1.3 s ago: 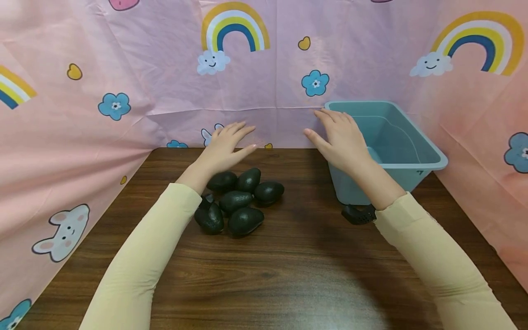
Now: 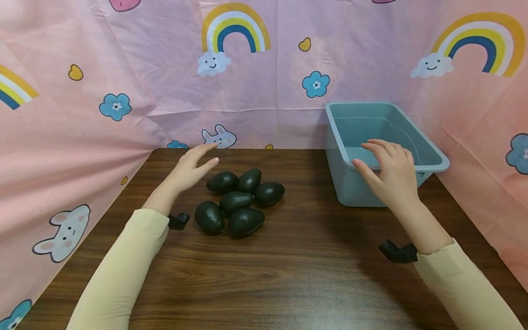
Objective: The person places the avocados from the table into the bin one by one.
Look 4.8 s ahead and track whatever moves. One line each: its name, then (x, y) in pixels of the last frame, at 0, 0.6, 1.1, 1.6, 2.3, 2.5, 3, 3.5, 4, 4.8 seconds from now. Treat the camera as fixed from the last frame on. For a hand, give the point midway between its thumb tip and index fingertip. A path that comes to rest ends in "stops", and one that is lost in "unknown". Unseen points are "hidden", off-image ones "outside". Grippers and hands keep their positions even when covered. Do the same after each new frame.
left hand: (210, 152) (202, 159) (206, 167) (210, 171) (212, 176) stops
right hand: (350, 153) (364, 167) (373, 172) stops

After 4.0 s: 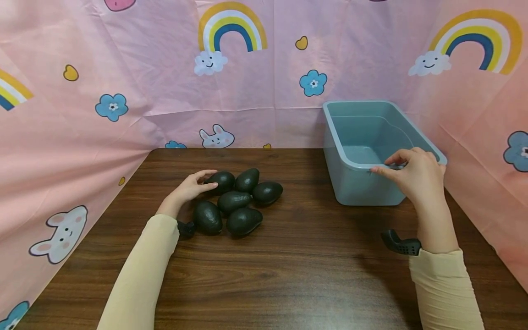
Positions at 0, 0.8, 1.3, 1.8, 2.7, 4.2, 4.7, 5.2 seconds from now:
dark green avocado: (220, 182) (217, 183) (213, 176) (212, 171) (223, 168) (244, 165) (252, 165) (263, 164)
left hand: (209, 177) (206, 176) (201, 172) (200, 166) (211, 161) (231, 160) (240, 158) (251, 157)

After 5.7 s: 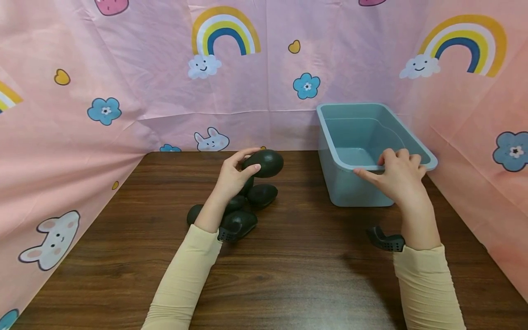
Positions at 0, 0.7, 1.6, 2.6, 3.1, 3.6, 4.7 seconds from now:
dark green avocado: (265, 164) (275, 161) (291, 146) (309, 142) (319, 140) (328, 140) (341, 136)
left hand: (252, 157) (262, 154) (278, 140) (296, 135) (307, 133) (317, 132) (330, 129)

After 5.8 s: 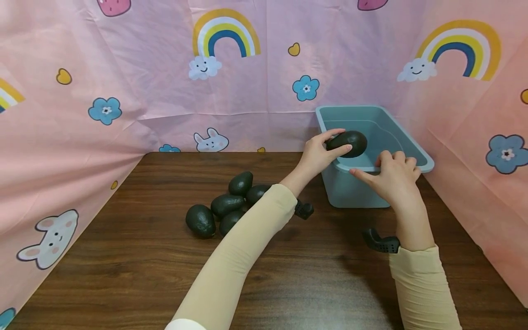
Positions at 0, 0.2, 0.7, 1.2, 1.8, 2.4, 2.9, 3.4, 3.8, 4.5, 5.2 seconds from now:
dark green avocado: (347, 144) (348, 145) (350, 146) (351, 151) (348, 158) (344, 164) stops
left hand: (340, 138) (342, 139) (345, 141) (348, 144) (347, 147) (342, 147) (339, 149) (329, 152) (316, 154) (291, 158) (265, 165)

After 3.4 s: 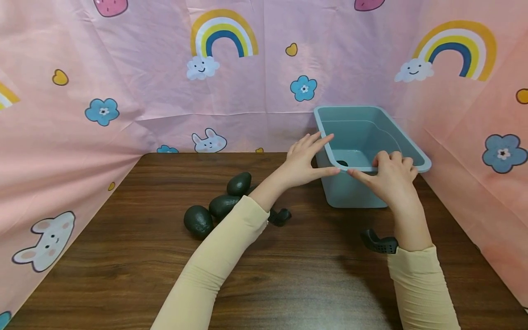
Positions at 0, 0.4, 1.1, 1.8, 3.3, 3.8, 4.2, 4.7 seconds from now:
left hand: (327, 152) (313, 154) (289, 158) (263, 165) unknown

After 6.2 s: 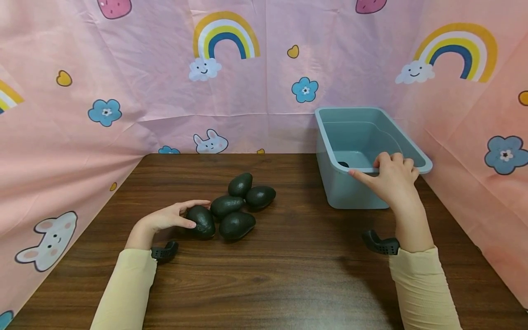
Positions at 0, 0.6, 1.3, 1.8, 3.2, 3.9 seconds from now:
dark green avocado: (200, 222) (200, 223) (199, 223) (197, 218) (197, 201) (203, 196)
left hand: (195, 213) (194, 217) (192, 217) (191, 213) (192, 197) (197, 192)

